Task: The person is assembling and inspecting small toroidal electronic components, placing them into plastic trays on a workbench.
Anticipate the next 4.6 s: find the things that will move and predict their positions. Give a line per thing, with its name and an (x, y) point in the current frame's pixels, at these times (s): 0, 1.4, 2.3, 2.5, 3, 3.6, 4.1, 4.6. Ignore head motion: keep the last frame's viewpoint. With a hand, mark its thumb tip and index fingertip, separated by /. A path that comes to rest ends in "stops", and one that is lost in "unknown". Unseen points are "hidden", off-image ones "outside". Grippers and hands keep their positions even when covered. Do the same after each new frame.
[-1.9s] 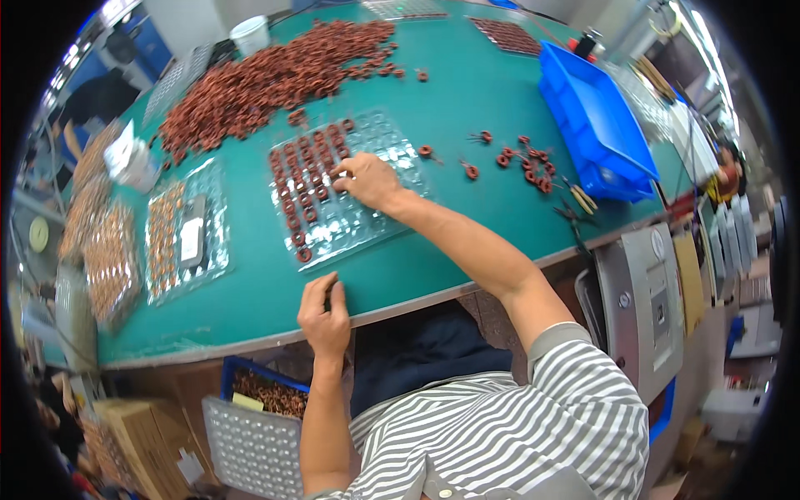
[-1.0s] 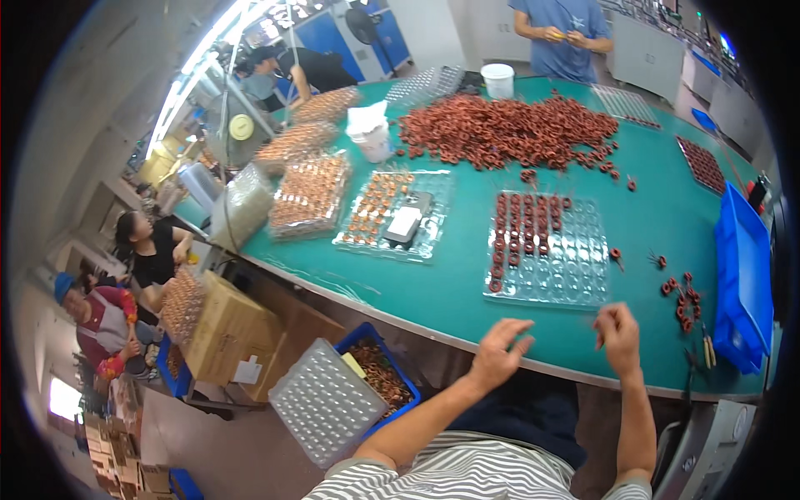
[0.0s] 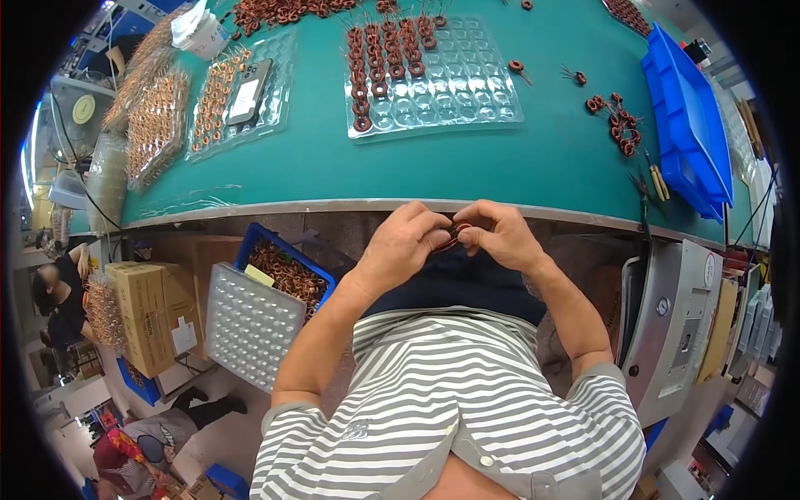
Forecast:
red copper-wound toroidal coil: (459, 231) (471, 237) (458, 231) (456, 238) (433, 240) (447, 234) (456, 251) (443, 226)
left hand: (443, 236)/(445, 222) (434, 242)/(439, 211) (443, 247)/(446, 240) (440, 245)/(443, 238) (421, 243)/(429, 242) (425, 241)/(430, 233) (443, 261)/(447, 253) (427, 224)/(410, 208)
right hand: (461, 233)/(457, 221) (474, 237)/(467, 226) (459, 229)/(461, 222) (458, 234)/(460, 227) (440, 241)/(439, 235) (442, 247)/(435, 226) (456, 259)/(448, 245) (438, 231)/(439, 220)

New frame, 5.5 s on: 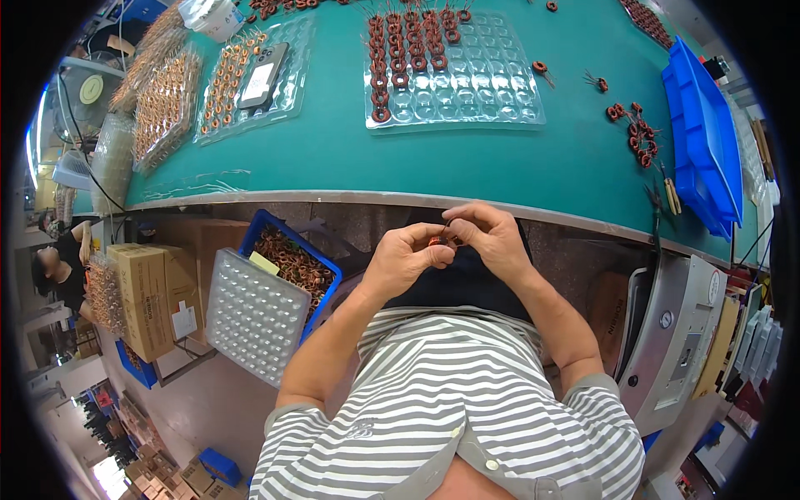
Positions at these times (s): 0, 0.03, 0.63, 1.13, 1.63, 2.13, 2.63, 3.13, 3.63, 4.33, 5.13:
red copper-wound toroidal coil: (439, 244) (439, 244) (459, 262) (467, 271) (459, 250) (446, 239) (452, 228) (463, 233) (468, 195) (467, 28) (466, 26)
left hand: (449, 245)/(453, 232) (450, 247)/(452, 236) (465, 273)/(458, 265) (465, 274)/(462, 263) (457, 257)/(459, 251) (451, 244)/(456, 238) (449, 231)/(451, 209) (433, 236)/(429, 230) (430, 188)/(427, 177) (404, 167)/(406, 159) (407, 160)/(408, 155)
right hand: (457, 225)/(452, 215) (456, 224)/(449, 216) (466, 249)/(463, 250) (475, 257)/(471, 257) (471, 225)/(471, 222) (455, 226)/(456, 236) (455, 233)/(449, 220) (456, 240)/(452, 227) (469, 205)/(467, 193) (461, 32)/(465, 28) (618, 143)/(634, 137)

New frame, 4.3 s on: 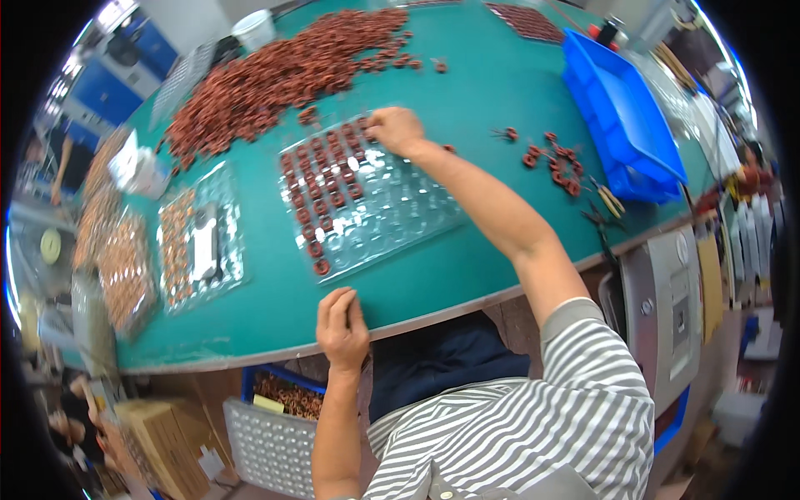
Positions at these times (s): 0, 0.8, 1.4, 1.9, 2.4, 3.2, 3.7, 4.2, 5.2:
red copper-wound toroidal coil: hidden hidden hidden (483, 221) (412, 339) (436, 346) (433, 341) (436, 334) (430, 342)
small bunch of red toroidal coils: (559, 162) (552, 160) (486, 133) stops
left hand: (357, 300)/(356, 295) (357, 293)/(356, 289) (352, 299)/(350, 291) (375, 289)/(364, 278) (404, 347)/(406, 345) (423, 351)/(429, 350) (426, 347)/(431, 347) (432, 343)/(419, 343) (431, 372)/(410, 354)
right hand: (367, 135)/(369, 127) (543, 176)/(556, 162) (543, 141)/(554, 141) (482, 215)/(477, 209) (423, 346)/(415, 341) (437, 360)/(425, 341) (445, 350)/(433, 341) (441, 343)/(432, 337) (437, 325)/(431, 338)

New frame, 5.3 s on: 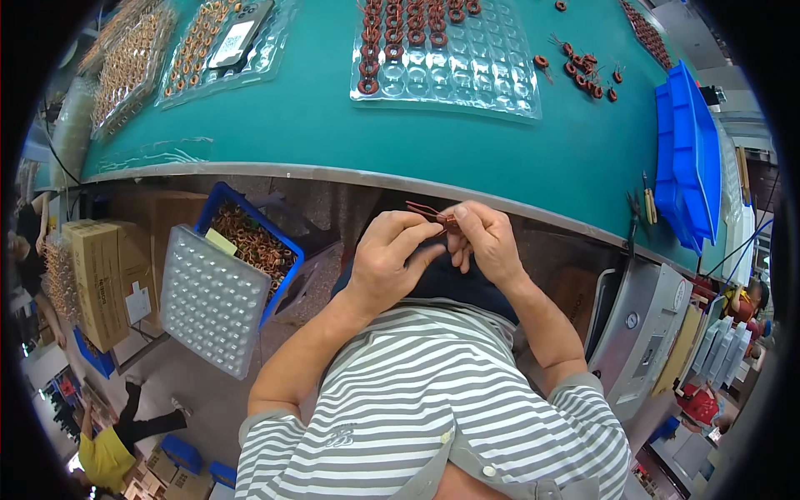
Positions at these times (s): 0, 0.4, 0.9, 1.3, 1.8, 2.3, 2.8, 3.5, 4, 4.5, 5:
red copper-wound toroidal coil: (449, 221) (435, 238) (434, 235) (432, 242) (442, 245) (440, 237) (412, 259) (413, 211) (468, 30) (455, 27) (455, 27)
left hand: (435, 250)/(436, 227) (417, 241)/(419, 232) (419, 234)/(418, 230) (410, 237)/(415, 234) (409, 247)/(423, 240) (423, 248)/(412, 212) (414, 264)/(419, 251) (418, 210)/(421, 199) (419, 179)/(421, 166) (390, 208)/(396, 202) (389, 212)/(395, 206)
right hand: (460, 210)/(441, 223) (430, 248)/(426, 226) (433, 241)/(427, 230) (433, 243)/(424, 240) (441, 242)/(433, 240) (433, 242)/(432, 227) (416, 240)/(407, 234) (419, 208)/(416, 206) (475, 25)/(470, 29) (557, 46)/(559, 39) (574, 49)/(577, 41)

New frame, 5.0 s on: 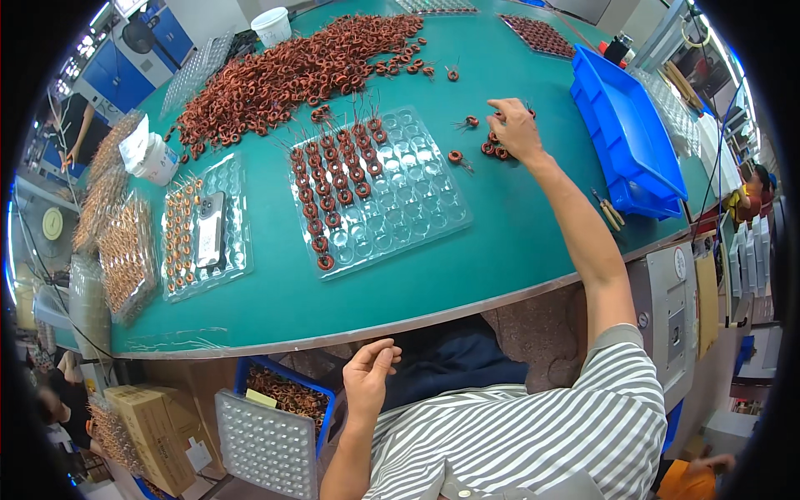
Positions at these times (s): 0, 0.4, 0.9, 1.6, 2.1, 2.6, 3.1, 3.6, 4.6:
red copper-wound toroidal coil: hidden hidden (428, 313) (450, 333) (435, 332) (434, 343) (440, 343) (430, 352) (407, 340)
left hand: (388, 350)/(391, 341) (419, 345)/(421, 332) (399, 336)/(405, 323) (432, 355)/(426, 357) (399, 349)/(391, 331) (421, 354)/(424, 345) (414, 360)/(420, 353) (412, 368)/(418, 361) (405, 371)/(386, 349)
right hand: (488, 118)/(488, 106) (507, 142)/(508, 134) (429, 308)/(425, 309) (446, 343)/(442, 328) (426, 346)/(425, 329) (432, 357)/(426, 338) (438, 355)/(433, 339) (437, 365)/(430, 352) (405, 322)/(409, 339)

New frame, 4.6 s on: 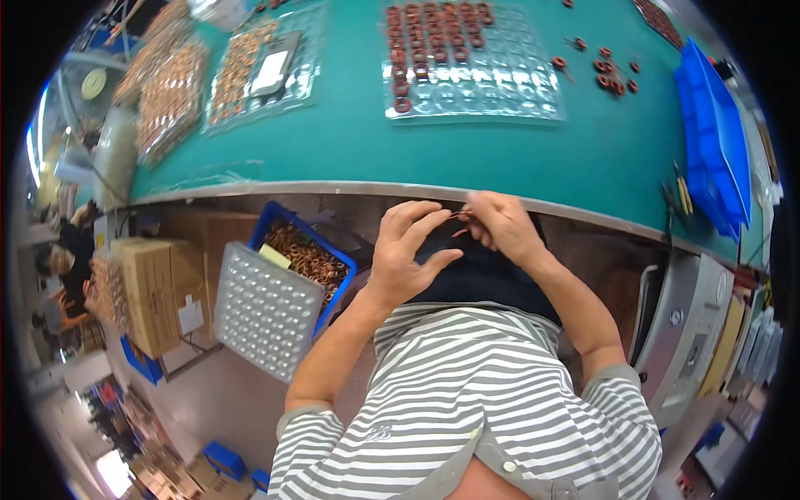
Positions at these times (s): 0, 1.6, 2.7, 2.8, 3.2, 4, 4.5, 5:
red copper-wound toroidal coil: (468, 215) (466, 242) (458, 254) (460, 253) (446, 240) (517, 52) hidden hidden
left hand: (455, 249)/(446, 214) (464, 247)/(469, 229) (465, 260)/(469, 266) (468, 260)/(469, 267) (448, 239)/(461, 243) outside/(96, 205) (238, 365)/(109, 150) (243, 311)/(76, 110)
right hand: (471, 195)/(466, 219) (464, 249)/(463, 225) (459, 237)/(459, 234) (461, 236)/(459, 232) (457, 211)/(452, 207) (522, 37)/(523, 49) (548, 43)/(553, 40) (589, 88)/(585, 86)

